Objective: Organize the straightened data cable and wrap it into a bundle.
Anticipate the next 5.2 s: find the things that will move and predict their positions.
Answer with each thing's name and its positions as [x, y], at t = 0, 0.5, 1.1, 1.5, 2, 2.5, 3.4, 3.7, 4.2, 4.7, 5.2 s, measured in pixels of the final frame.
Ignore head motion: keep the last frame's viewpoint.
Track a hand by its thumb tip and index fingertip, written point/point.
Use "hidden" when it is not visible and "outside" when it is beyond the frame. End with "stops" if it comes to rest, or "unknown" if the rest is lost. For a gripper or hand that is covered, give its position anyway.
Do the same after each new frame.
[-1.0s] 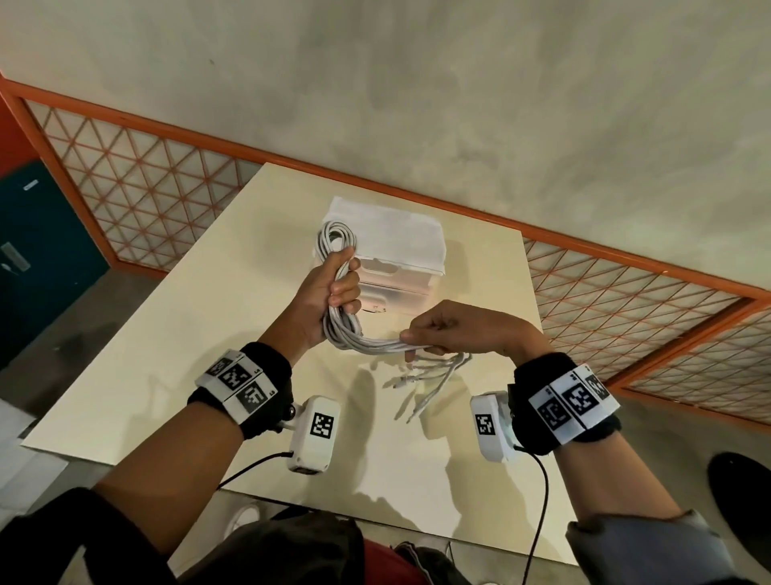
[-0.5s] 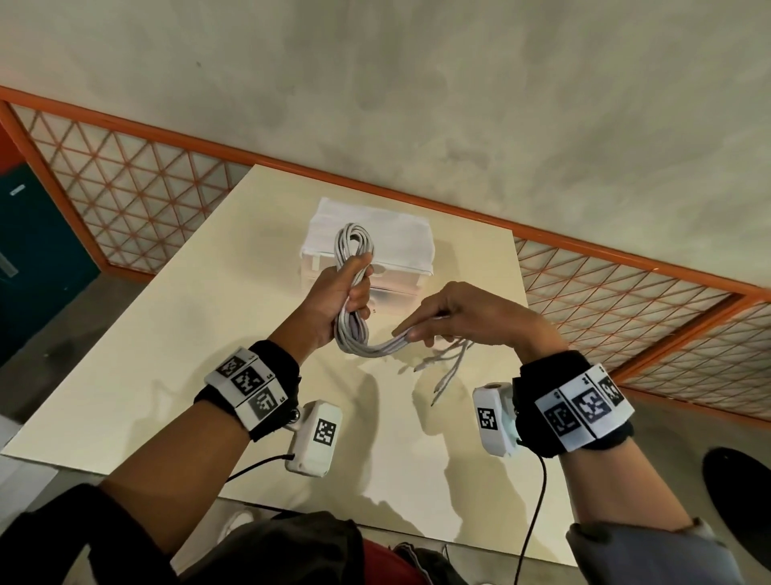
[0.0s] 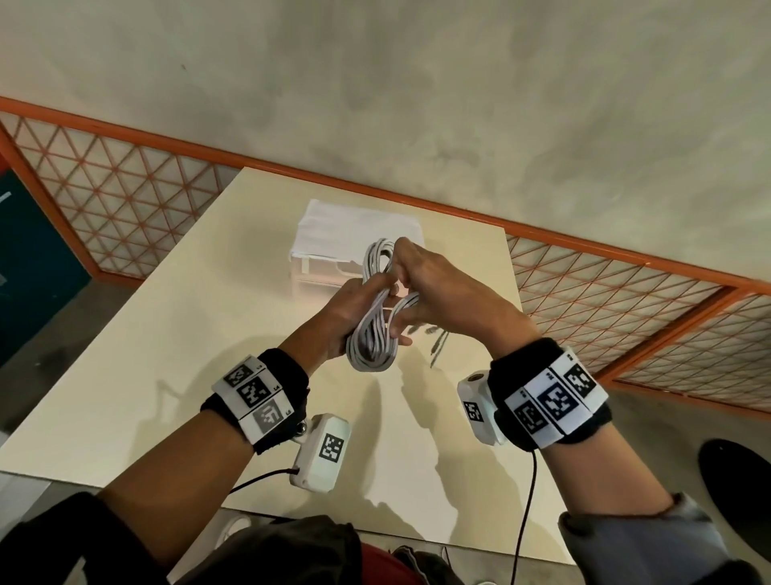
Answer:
white data cable bundle: [375, 308] [378, 326] [369, 325] [378, 336] [383, 339] [386, 340] [373, 320] [372, 321] [365, 315] [368, 317] [373, 300]
left hand: [401, 274]/[404, 297] [410, 296]/[408, 338] [394, 303]/[383, 326] [396, 321]/[396, 336] [380, 271]/[401, 344] [417, 328]/[404, 342] [398, 306]/[403, 300] [395, 311]/[404, 294] [386, 304]/[400, 297] [385, 307]/[388, 307] [392, 288]/[403, 300]
right hand: [393, 331]/[404, 279] [383, 339]/[412, 283] [399, 275]/[431, 312] [405, 273]/[436, 294] [394, 265]/[412, 270] [406, 248]/[417, 274] [396, 278]/[392, 301] [388, 299]/[377, 288] [380, 295]/[375, 263] [381, 299]/[382, 265] [361, 302]/[369, 291]

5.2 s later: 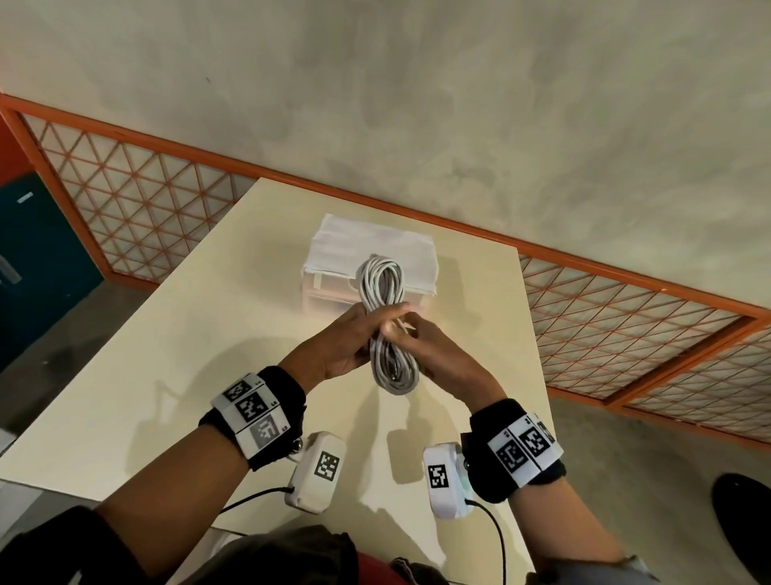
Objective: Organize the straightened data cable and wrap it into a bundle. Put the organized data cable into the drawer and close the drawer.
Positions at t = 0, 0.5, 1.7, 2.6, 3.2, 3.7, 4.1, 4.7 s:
white data cable bundle: [387, 323] [397, 321] [385, 341] [366, 362] [402, 368] [412, 371] [376, 332] [381, 331]
clear plastic drawer: [342, 306] [342, 306] [342, 306] [342, 306] [362, 279] [354, 291] [334, 314] [321, 313]
left hand: [407, 312]/[418, 326] [426, 313]/[425, 303] [383, 263]/[382, 282] [378, 308]/[369, 319] [349, 298]/[374, 313] [352, 323]/[366, 336] [345, 349]/[358, 362] [343, 352]/[355, 364]
right hand: [375, 326]/[382, 311] [371, 354]/[370, 341] [370, 371]/[384, 373] [351, 376]/[367, 384] [386, 370]/[396, 384] [395, 374]/[404, 379] [367, 346]/[364, 330] [367, 335]/[381, 329]

